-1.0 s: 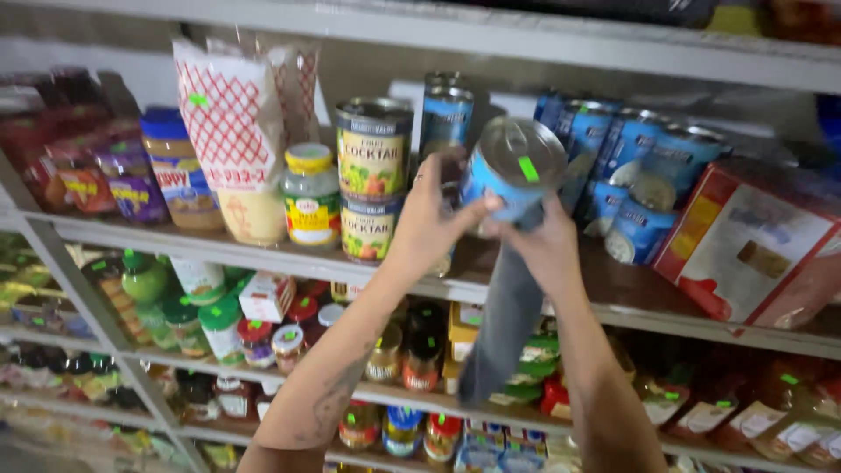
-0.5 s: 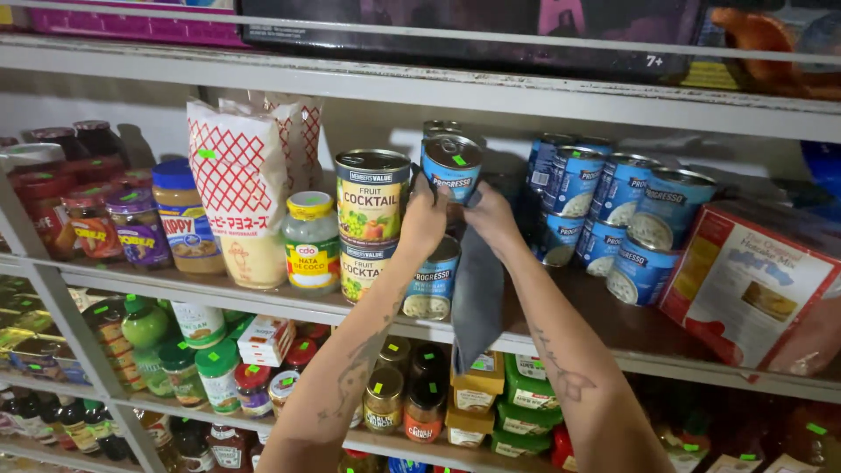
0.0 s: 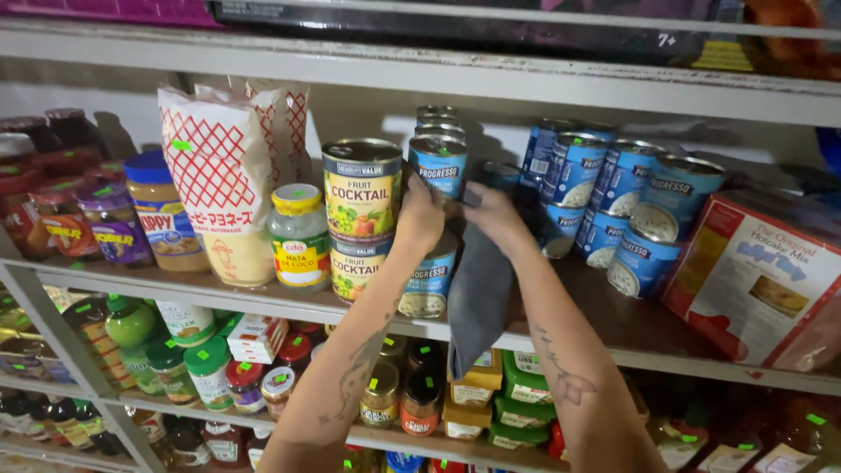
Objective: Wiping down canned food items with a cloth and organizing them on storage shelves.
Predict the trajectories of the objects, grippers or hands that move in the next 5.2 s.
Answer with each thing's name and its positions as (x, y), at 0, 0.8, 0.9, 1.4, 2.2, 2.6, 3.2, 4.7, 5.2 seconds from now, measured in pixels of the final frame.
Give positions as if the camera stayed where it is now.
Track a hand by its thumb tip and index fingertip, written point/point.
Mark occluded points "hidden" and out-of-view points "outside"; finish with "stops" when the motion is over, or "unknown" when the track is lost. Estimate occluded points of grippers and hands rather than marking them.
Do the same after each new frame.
blue Progresso soup can: (574, 169) (574, 169) (574, 169) (574, 169) (585, 158) (593, 159) (623, 152) (426, 439) (422, 450)
dark gray cloth: (478, 292) (479, 300) (479, 300) (477, 298) (579, 261) (583, 261) (606, 278) (442, 421) (456, 446)
left hand: (441, 195)/(422, 183) (445, 210)/(406, 175) (453, 208)/(407, 179) (455, 209)/(408, 173) (574, 173)/(550, 156) (597, 183)/(561, 156) (647, 204)/(573, 133) (432, 434)/(424, 427) (400, 449)/(390, 433)
right hand: (454, 210)/(464, 191) (450, 225)/(460, 195) (450, 225)/(460, 195) (446, 225)/(455, 201) (583, 185)/(613, 140) (587, 197)/(605, 150) (614, 224)/(673, 163) (439, 451)/(449, 401) (466, 426)/(453, 425)

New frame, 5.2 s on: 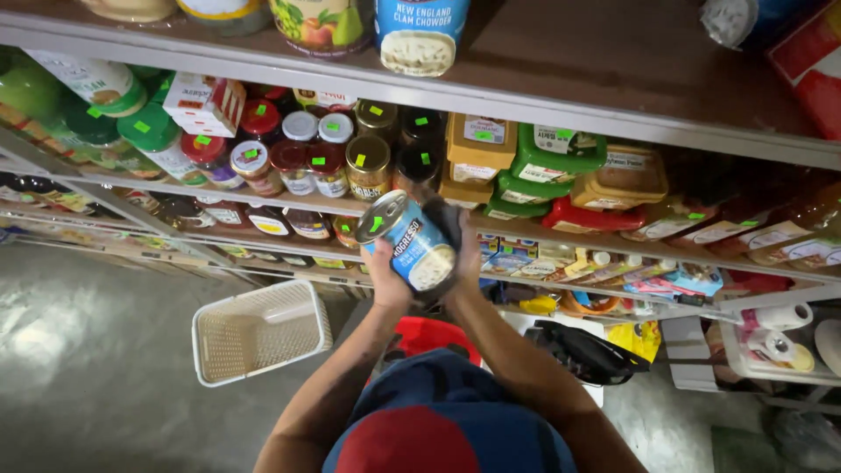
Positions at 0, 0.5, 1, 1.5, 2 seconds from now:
blue Progresso soup can: (409, 242) (385, 227) (399, 242) (409, 245) (410, 237)
dark gray cloth: (447, 236) (447, 300) (416, 247) (438, 232) (444, 228)
left hand: (384, 239)/(374, 222) (383, 227)/(342, 207) (408, 233)/(382, 219) (411, 247)/(384, 208) (433, 250)/(394, 202)
right hand: (460, 219)/(444, 214) (438, 262)/(431, 265) (406, 262)/(427, 214) (436, 229)/(428, 219) (442, 232)/(440, 204)

